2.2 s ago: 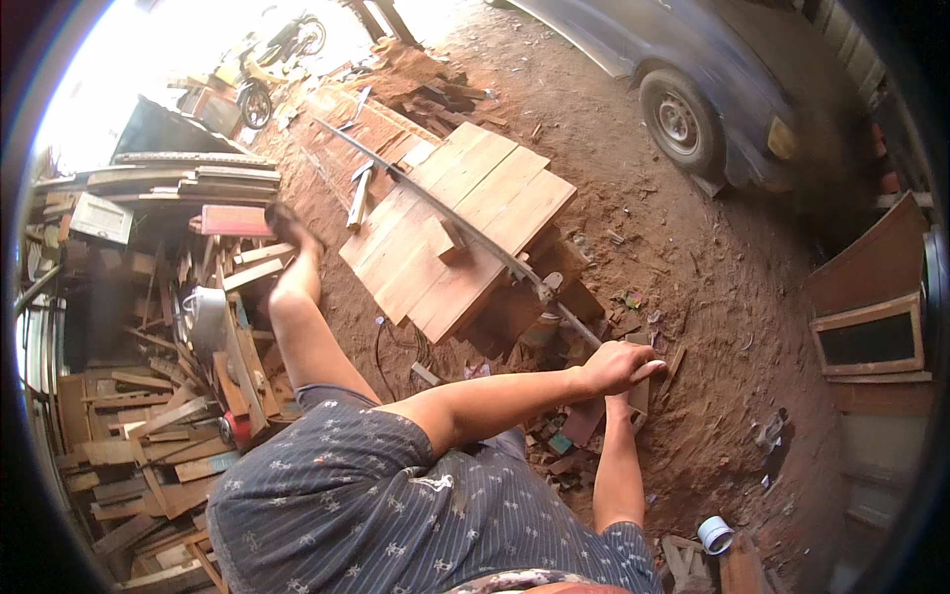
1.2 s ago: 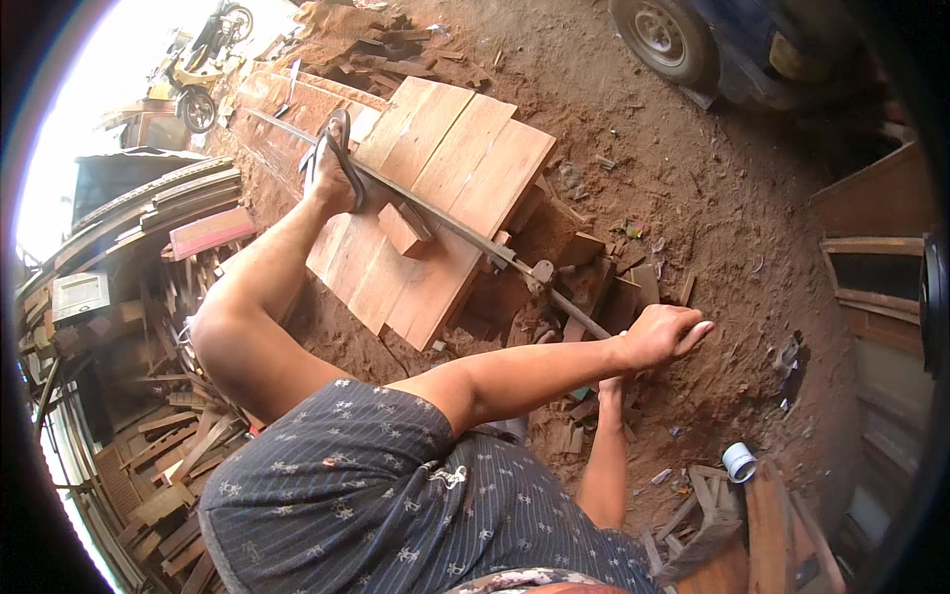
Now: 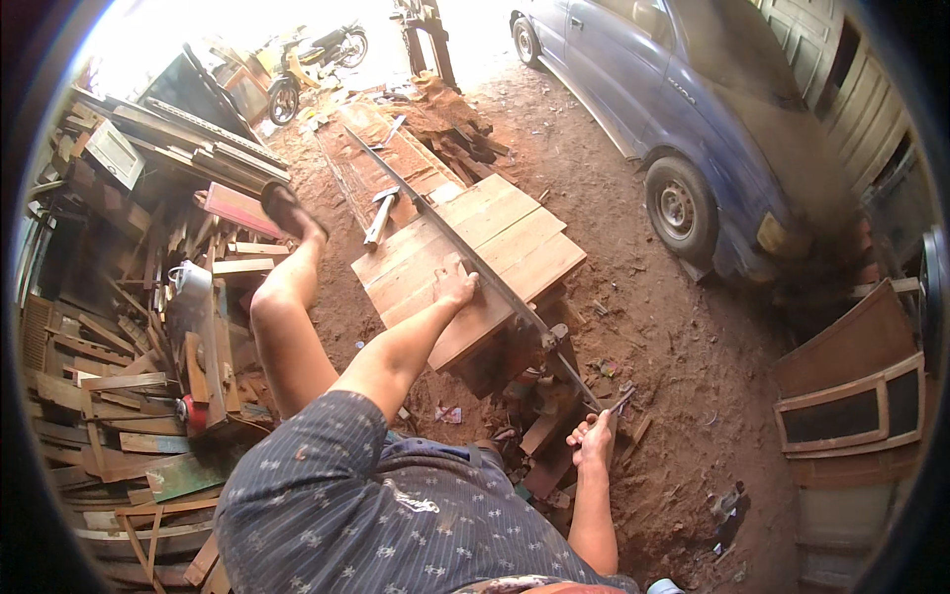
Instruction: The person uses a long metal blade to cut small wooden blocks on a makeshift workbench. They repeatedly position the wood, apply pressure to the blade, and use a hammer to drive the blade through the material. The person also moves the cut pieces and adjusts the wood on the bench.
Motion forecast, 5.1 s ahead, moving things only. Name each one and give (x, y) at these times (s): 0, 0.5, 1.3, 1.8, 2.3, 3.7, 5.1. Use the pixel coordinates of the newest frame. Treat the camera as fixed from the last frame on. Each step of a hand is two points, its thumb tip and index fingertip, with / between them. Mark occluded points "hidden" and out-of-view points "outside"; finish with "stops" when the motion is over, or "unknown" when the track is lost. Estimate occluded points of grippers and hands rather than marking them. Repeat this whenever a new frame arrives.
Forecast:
long metal bar clamp: (468, 252) (464, 237) (469, 239) (469, 232) (472, 234) (477, 241) (463, 228)
glued wooden plank panel: (472, 267) (472, 267) (471, 283) (475, 278) (473, 279) (474, 279) (477, 289)
thick wooden block: (453, 270) (441, 276) (400, 201) stops
left hand: (478, 277)/(458, 261) (437, 277)/(434, 270) (390, 287)/(391, 305) (386, 283)/(399, 297) (382, 283)/(393, 292) (410, 275)/(365, 263) (397, 305)/(401, 318)
right hand: (612, 411)/(590, 418) (617, 413)/(601, 419) (563, 349)/(589, 350) (560, 343)/(573, 358) (562, 345)/(572, 359) (564, 349)/(592, 355) (371, 268)/(382, 272)

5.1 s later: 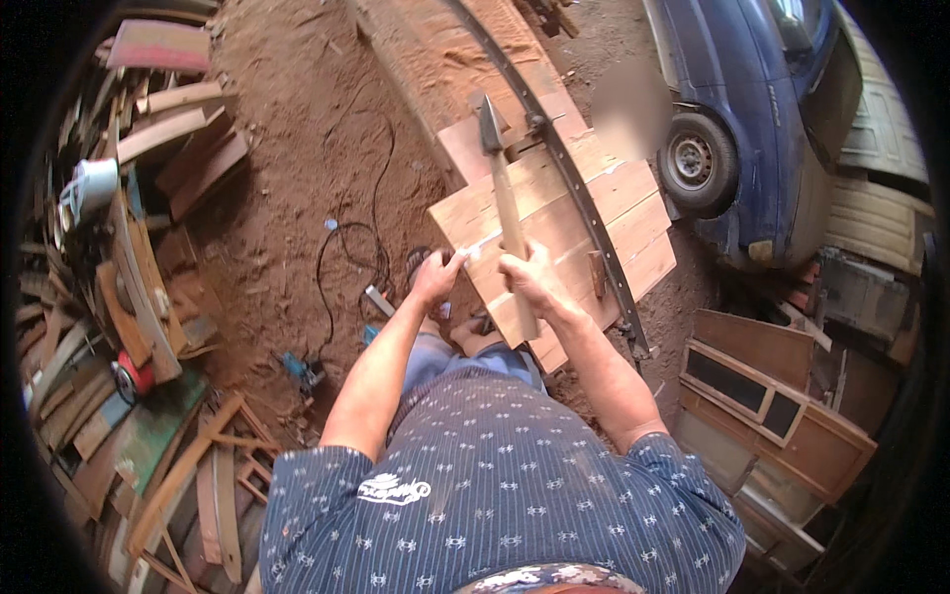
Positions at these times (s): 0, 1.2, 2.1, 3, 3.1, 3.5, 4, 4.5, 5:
wooden-handled hatchet: (505, 193) (537, 267) (577, 326) (593, 317) (595, 318) (556, 318) (554, 339) (630, 276) (631, 205)
left hand: (461, 253)/(451, 259) (458, 250)/(454, 250) (529, 317)/(511, 306) (527, 307)/(512, 295) (524, 307)/(509, 296) (517, 308)/(507, 299) (497, 331)/(489, 325) (616, 149)/(607, 135) (625, 162)/(610, 153)
right hand: (494, 257)/(494, 250) (544, 313)/(558, 305) (576, 362)/(585, 362) (578, 357)/(584, 356) (573, 357)/(580, 355) (562, 356)/(573, 354) (560, 374)/(567, 369) (627, 310)/(628, 311) (627, 231)/(627, 244)

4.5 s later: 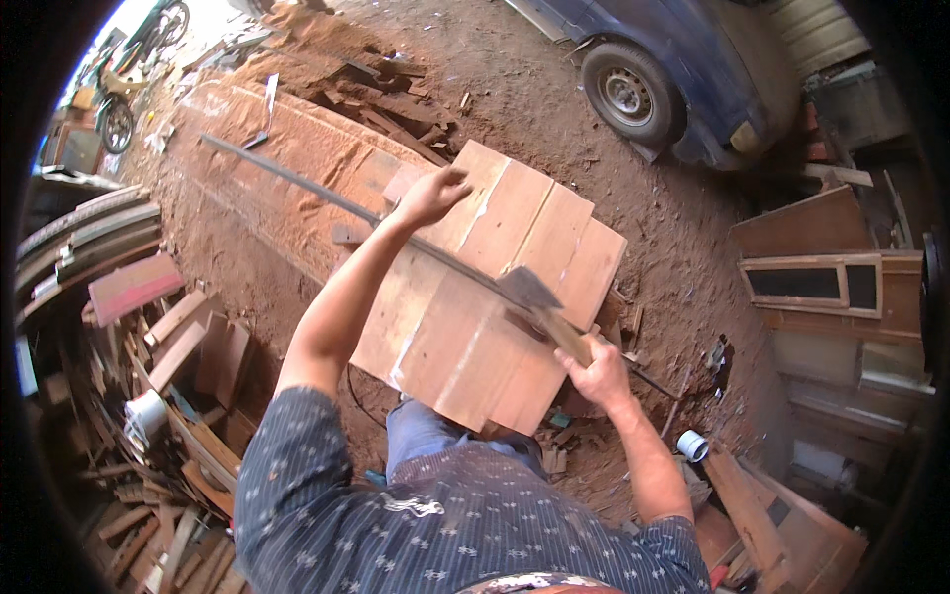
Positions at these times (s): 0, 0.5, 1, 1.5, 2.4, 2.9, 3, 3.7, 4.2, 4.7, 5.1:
wooden-handled hatchet: (549, 316) (528, 225) (529, 231) (541, 328) (503, 369) (516, 366) (523, 365) (525, 362) (529, 360) (561, 391) (568, 395)
left hand: (470, 192)/(462, 179) (518, 176)/(508, 172) (518, 177)/(508, 174) (492, 193)/(486, 140) (449, 239)/(444, 166) (313, 228)/(355, 214) (288, 249)/(358, 225) (431, 308)/(372, 273) (406, 345)/(340, 319) (440, 377)/(378, 374) (511, 321)/(526, 307)
right hand: (558, 356)/(574, 347) (535, 261)/(551, 269) (543, 262)/(559, 262) (560, 370)/(579, 363) (511, 410)/(533, 413) (521, 405)/(542, 413) (528, 404)/(548, 412) (531, 401)/(551, 406) (541, 402)/(559, 405) (565, 430)/(580, 417) (566, 431)/(578, 423)

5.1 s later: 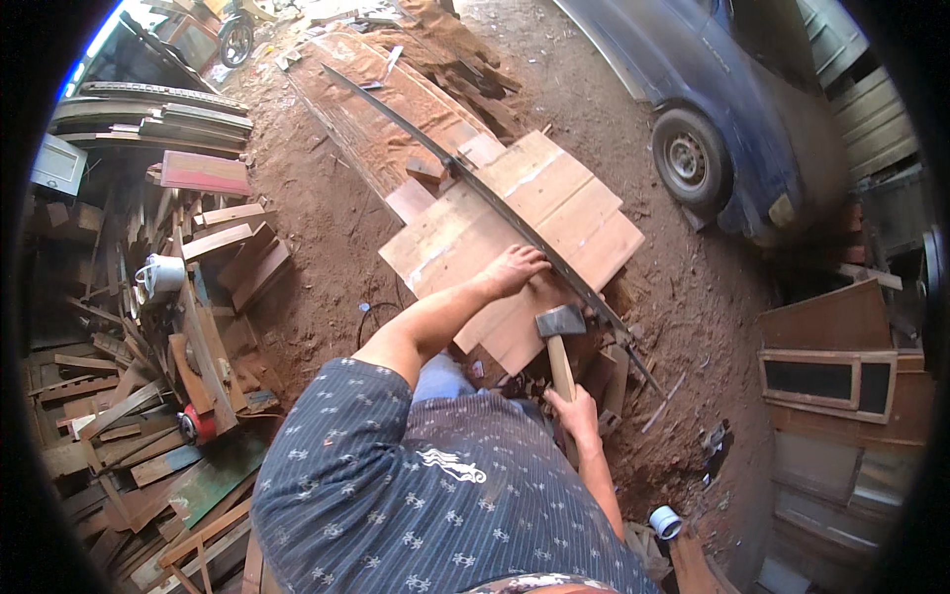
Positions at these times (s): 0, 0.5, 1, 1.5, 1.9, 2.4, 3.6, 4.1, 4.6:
long metal bar clamp: (497, 205) (497, 205) (497, 205) (497, 205) (497, 205) (497, 205) (483, 214) (477, 227) (472, 211)
glued wooden plank panel: (515, 245) (515, 245) (515, 245) (515, 245) (515, 245) (515, 245) (515, 245) (518, 249) (573, 243)
wooden-handled hatchet: (560, 353) (522, 349) (466, 254) (499, 274) (499, 274) (478, 266) (381, 138) stops
thick wooden block: (425, 172) (405, 174) (400, 167) (482, 246) (577, 398) hidden hidden hidden hidden
pale wooden clamp pad block: (481, 151) (481, 151) (481, 151) (481, 151) (481, 151) (481, 151) (481, 151) (481, 151) (499, 135)
left hand: (527, 275)/(543, 267) (411, 184)/(409, 172) (404, 166)/(399, 162) (450, 256)/(463, 251) (460, 280)/(452, 282) (465, 299)/(492, 280) (398, 127)/(398, 150) (411, 135)/(416, 137) (425, 34)/(434, 44)
right hand: (548, 395)/(562, 398) (510, 392)/(526, 396) (470, 290)/(492, 282) (475, 253)/(457, 244) (566, 396)/(563, 401) (598, 363)/(620, 363) (598, 317)/(583, 343) (602, 327)/(601, 333) (560, 430)/(568, 421)

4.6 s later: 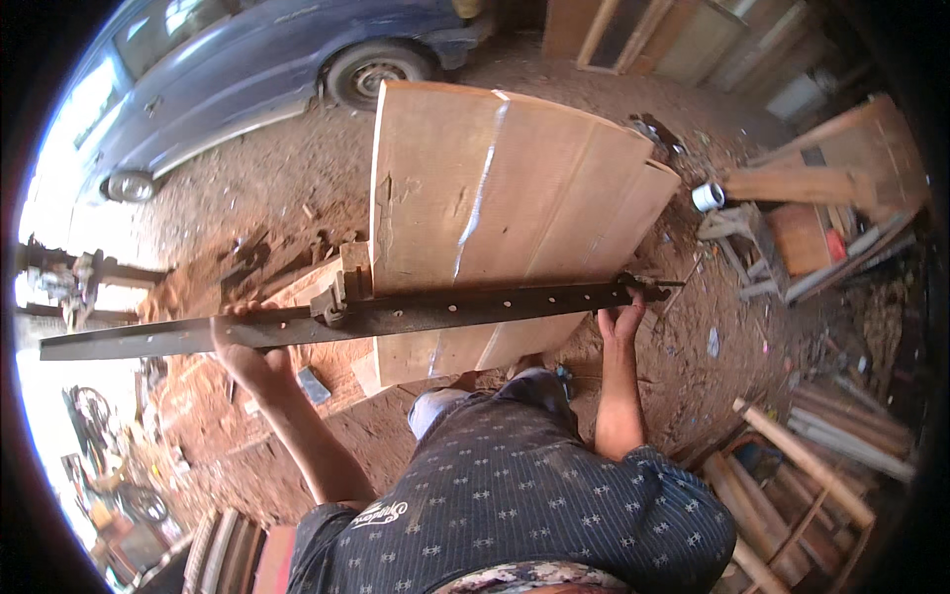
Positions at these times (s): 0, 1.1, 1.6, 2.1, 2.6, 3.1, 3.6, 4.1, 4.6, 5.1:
long metal bar clamp: (408, 313) (555, 376) (476, 418) (432, 497) (472, 567) (465, 556) (405, 554) (390, 549) (447, 574) (445, 570)
glued wooden plank panel: (497, 230) (641, 487) (586, 519) (598, 534) (545, 512) (502, 501) (467, 522) (436, 563) (419, 508) (415, 500)
pale wooden clamp pad block: (356, 267) (630, 419) (579, 465) (548, 477) (506, 503) (465, 502) (421, 511) (404, 527) (422, 527) (419, 521)
left hand: (216, 316)/(232, 310) (660, 573)/(673, 560) outside outside outside outside outside outside outside outside
right hand: (632, 285)/(625, 275) (580, 408)/(578, 401) (548, 413)/(545, 405) (528, 433)/(519, 428) (485, 466)/(473, 468) (447, 481)/(439, 486) (504, 477)/(501, 486) (514, 395)/(513, 395) (434, 461)/(427, 463) (372, 485)/(357, 494)

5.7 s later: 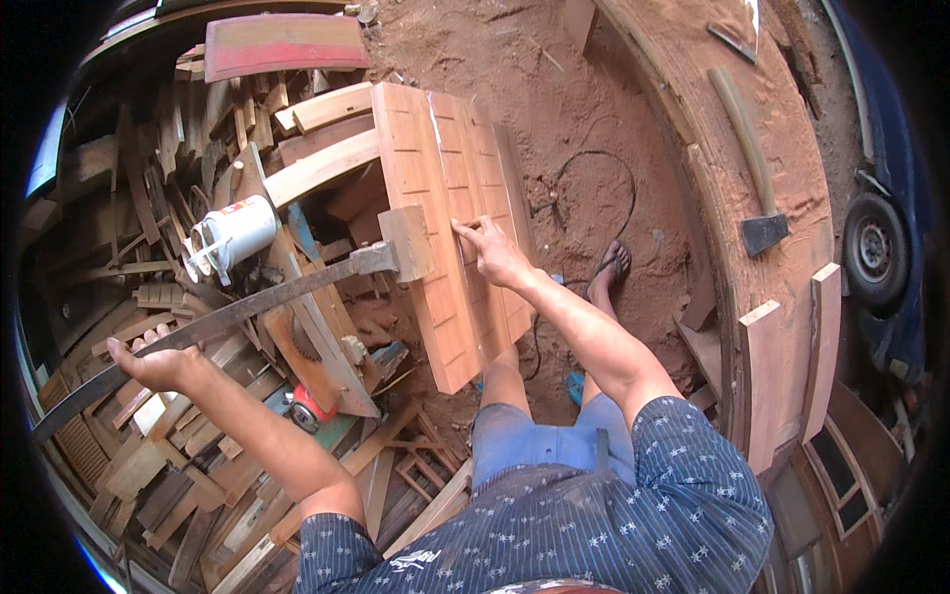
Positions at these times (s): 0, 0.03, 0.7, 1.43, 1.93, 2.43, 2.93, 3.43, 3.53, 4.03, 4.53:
long metal bar clamp: (282, 293) (284, 293) (303, 315) (313, 323) (307, 325) (310, 324) (318, 318) (249, 355) (233, 370) (197, 185) (165, 472)
glued wooden plank panel: (453, 235) (453, 236) (454, 240) (450, 242) (447, 242) (446, 243) (463, 241) (438, 321) (447, 386) (562, 447) (553, 495)
pale wooden clamp pad block: (407, 244) (406, 243) (399, 267) (399, 281) (393, 283) (392, 282) (422, 266) (414, 331) (425, 373) (557, 399) (561, 493)
left hand: (111, 337)/(119, 333) (111, 338)/(120, 333) (126, 376)/(140, 385) (122, 395)/(140, 397) (116, 402)/(128, 396) (115, 402)/(127, 399) (118, 395)/(140, 400) (120, 354)/(132, 345) (113, 343)/(125, 337) (339, 522)/(219, 457) outside
right hand: (483, 247)/(455, 221) (485, 254)/(457, 228) (521, 229)/(511, 200) (524, 234)/(508, 202) (545, 301)/(525, 272) (545, 346)/(531, 318) (514, 322)/(514, 313) (475, 354)/(476, 332) (482, 336)/(482, 302) (387, 209)/(385, 188) (437, 320)/(433, 310)

